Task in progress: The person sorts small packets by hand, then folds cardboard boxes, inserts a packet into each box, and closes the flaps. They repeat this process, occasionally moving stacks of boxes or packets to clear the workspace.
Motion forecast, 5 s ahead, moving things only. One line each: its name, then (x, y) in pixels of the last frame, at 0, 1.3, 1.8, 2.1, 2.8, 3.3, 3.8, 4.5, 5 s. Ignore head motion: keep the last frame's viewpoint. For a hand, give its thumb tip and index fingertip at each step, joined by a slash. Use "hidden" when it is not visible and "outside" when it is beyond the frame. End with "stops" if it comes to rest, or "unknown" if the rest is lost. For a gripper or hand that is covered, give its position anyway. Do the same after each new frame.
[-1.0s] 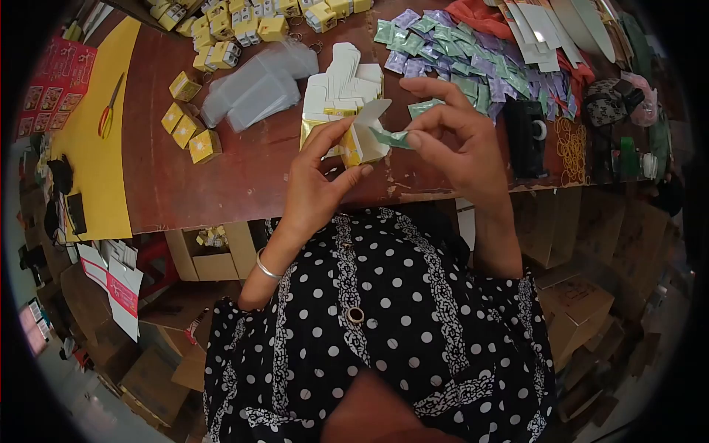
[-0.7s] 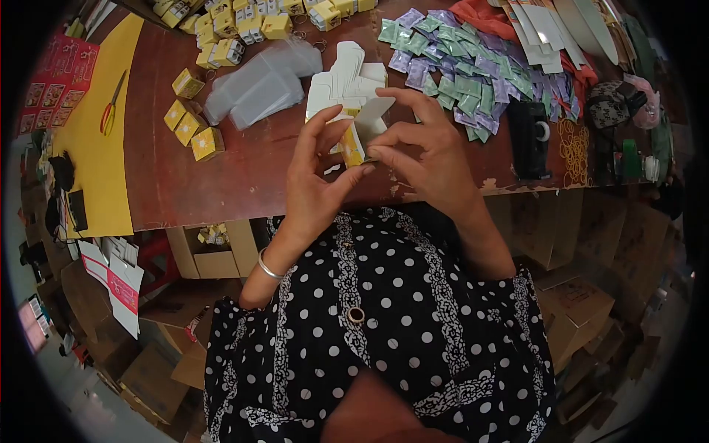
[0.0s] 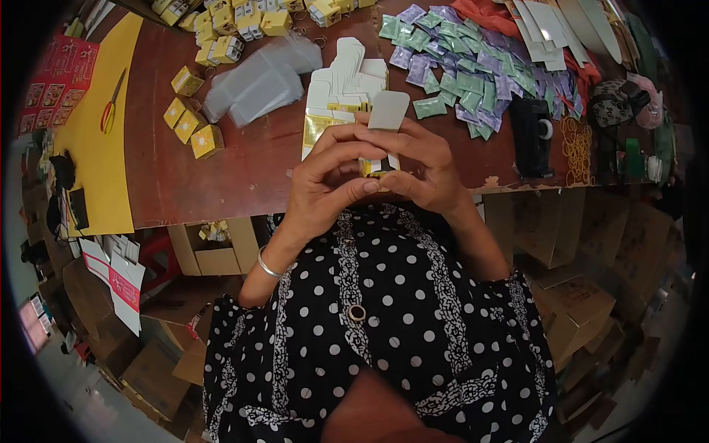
small yellow cardboard box: (378, 158) (373, 161) (301, 140) (223, 153) stops
small yellow cardboard box: (325, 126) (325, 126) (325, 126) (325, 126) (352, 145) (370, 163) stops
left hand: (373, 181)/(377, 149) (375, 168)/(367, 133) (299, 160)/(295, 145) (304, 132)/(260, 99) (365, 165)/(324, 99) (371, 194)/(369, 154) (371, 194)/(372, 162) (375, 181)/(347, 145) (379, 180)/(358, 138)
right hand: (378, 185)/(365, 133) (379, 157)/(381, 144) (389, 152)/(379, 118) (409, 121)/(401, 102) (370, 158)/(365, 115) (374, 189)/(362, 128) (378, 188)/(381, 132) (381, 173)/(371, 145) (382, 161)/(383, 148)

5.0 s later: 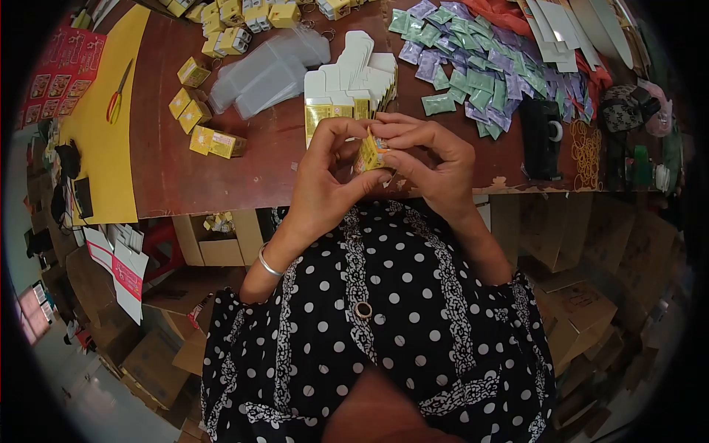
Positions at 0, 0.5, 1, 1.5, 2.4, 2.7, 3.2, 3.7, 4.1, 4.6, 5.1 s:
small yellow cardboard box: (372, 155) (380, 155) (371, 152) (383, 156) (375, 143) (359, 141) (390, 141) (386, 140) (395, 158) (393, 146) (394, 146)
small green packet: (439, 104) (439, 104) (439, 104) (439, 104) (431, 106) (437, 108) (420, 124) (385, 133) (389, 134) (395, 134) (394, 138)
left hand: (385, 176)/(363, 133) (390, 177)/(371, 131) (384, 170)/(364, 125) (388, 183)/(379, 89) (374, 171)/(367, 116) (367, 172)/(360, 115) (394, 173)/(381, 118) (388, 175)/(366, 114) (390, 194)/(394, 152) (388, 175)/(379, 123) (388, 174)/(381, 123)
right hand: (388, 157)/(389, 144) (395, 147)/(398, 142) (398, 158)/(393, 151) (403, 181)/(397, 149) (437, 115)/(439, 111) (441, 114)/(443, 110) (433, 123)/(437, 114) (429, 161)/(433, 96) (395, 183)/(393, 129) (389, 183)/(409, 113) (424, 181)/(418, 113)

